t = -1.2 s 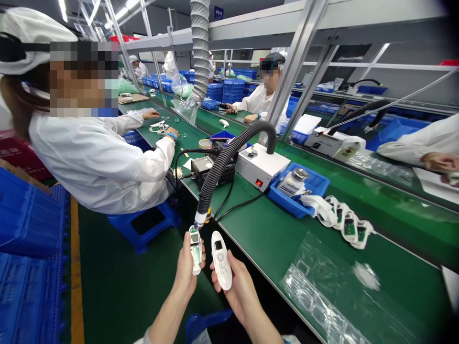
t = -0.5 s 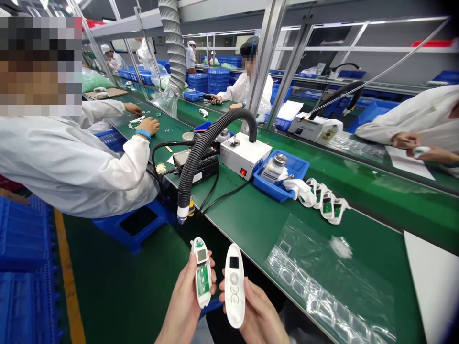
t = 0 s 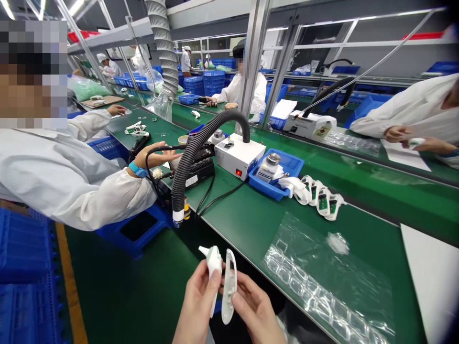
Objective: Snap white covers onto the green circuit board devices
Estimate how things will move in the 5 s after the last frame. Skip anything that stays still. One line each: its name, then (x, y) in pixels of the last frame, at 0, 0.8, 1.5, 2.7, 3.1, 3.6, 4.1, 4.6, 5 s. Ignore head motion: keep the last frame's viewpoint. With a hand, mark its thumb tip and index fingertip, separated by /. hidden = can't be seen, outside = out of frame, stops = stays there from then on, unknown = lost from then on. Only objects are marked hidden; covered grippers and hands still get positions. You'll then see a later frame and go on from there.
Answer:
white device body with green circuit board: (213, 277) (293, 320) hidden outside outside outside (375, 341) (369, 332) (383, 339)
white cover with buttons: (229, 286) (306, 329) hidden outside outside outside outside (376, 338) outside
right hand: (236, 293)/(225, 272) (321, 335)/(301, 299) outside outside (436, 332)/(415, 336) (433, 333)/(411, 335) (427, 335)/(411, 341) (426, 338)/(409, 341) (438, 342)/(423, 340)

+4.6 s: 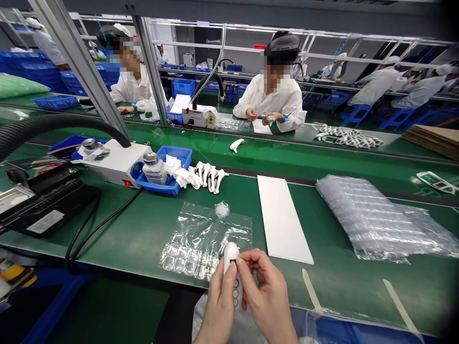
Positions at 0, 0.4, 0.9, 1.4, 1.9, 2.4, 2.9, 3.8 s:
white device body with green circuit board: (229, 274) (225, 278) (228, 283) (226, 283) (230, 295) (227, 297) (225, 297) (227, 292)
white cover with buttons: (232, 275) (229, 278) (230, 284) (227, 283) (230, 295) (228, 297) (226, 297) (226, 293)
left hand: (230, 262)/(228, 258) (236, 261)/(242, 261) (238, 273)/(232, 252) (227, 265)/(226, 254) (230, 277)/(231, 261) (229, 282)/(227, 261) (233, 302)/(239, 267) (219, 267)/(227, 261)
right hand: (240, 259)/(238, 267) (246, 258)/(246, 259) (240, 260)/(230, 245) (235, 267)/(229, 245) (234, 270)/(226, 254) (235, 280)/(225, 255) (236, 274)/(224, 251) (238, 253)/(228, 250)

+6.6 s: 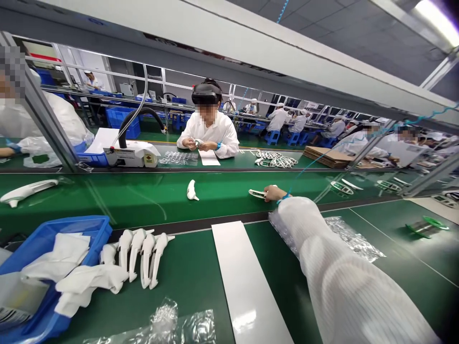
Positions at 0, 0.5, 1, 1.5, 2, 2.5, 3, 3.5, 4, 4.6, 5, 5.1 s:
white device body with green circuit board: (258, 194) (191, 328) hidden hidden hidden hidden hidden hidden hidden hidden hidden hidden
white cover with buttons: (264, 194) (186, 272) outside hidden hidden hidden hidden hidden hidden hidden hidden hidden
right hand: (260, 195)/(262, 194) (222, 298)/(208, 301) outside unknown

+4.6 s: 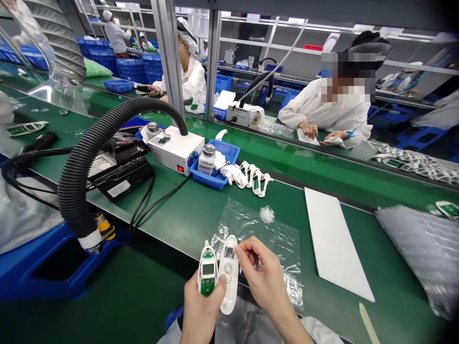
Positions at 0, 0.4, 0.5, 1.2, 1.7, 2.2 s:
white device body with green circuit board: (207, 271) (214, 271) (214, 271) (204, 276) (106, 276) (93, 285)
white cover with buttons: (229, 274) (234, 274) (235, 274) (226, 277) (168, 274) (114, 275)
small clear screen lens: (230, 252) (236, 252) (236, 252) (227, 255) (164, 256) (107, 261)
left hand: (226, 273)/(221, 279) (232, 272)/(228, 275) (233, 272)/(228, 276) (225, 276)/(220, 281) (96, 264)/(123, 256) (79, 272)/(106, 273)
right hand: (238, 247)/(239, 261) (244, 246)/(245, 259) (244, 246)/(245, 259) (228, 259)/(236, 259) (164, 257)/(161, 260) (108, 256)/(109, 269)

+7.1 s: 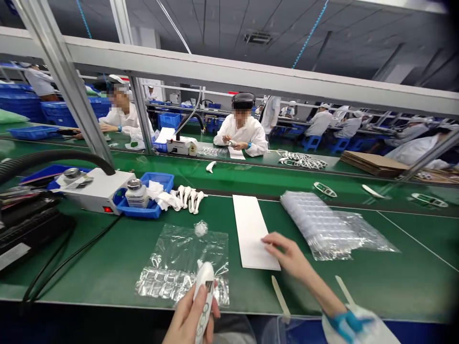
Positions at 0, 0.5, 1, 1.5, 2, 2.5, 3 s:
white device body with green circuit board: (202, 298) (244, 244) (243, 247) (187, 307) (185, 312) (185, 315) (184, 316)
white cover with buttons: (207, 300) (251, 240) (243, 245) (173, 305) (167, 309) stops
left hand: (214, 275)/(223, 282) (257, 231)/(256, 240) (239, 228)/(246, 241) (164, 276)/(188, 294) (157, 281)/(183, 298) (159, 281)/(184, 299) (162, 284)/(183, 288)
right hand: (263, 245)/(259, 244) (263, 225)/(263, 228) (268, 217)/(270, 223) (178, 277)/(181, 292) (174, 277)/(174, 292) (175, 278)/(175, 292) (172, 281)/(173, 294)

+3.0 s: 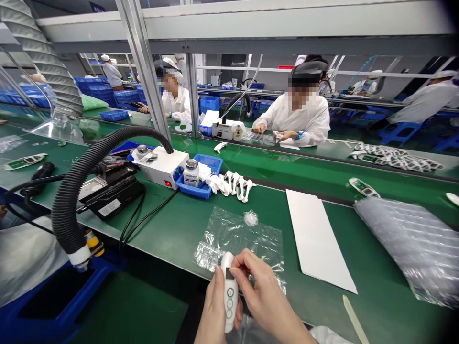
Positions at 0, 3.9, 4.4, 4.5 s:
white device body with green circuit board: (227, 291) (249, 149) stops
white device body with green circuit board: (364, 188) (364, 188) (364, 188) (318, 143)

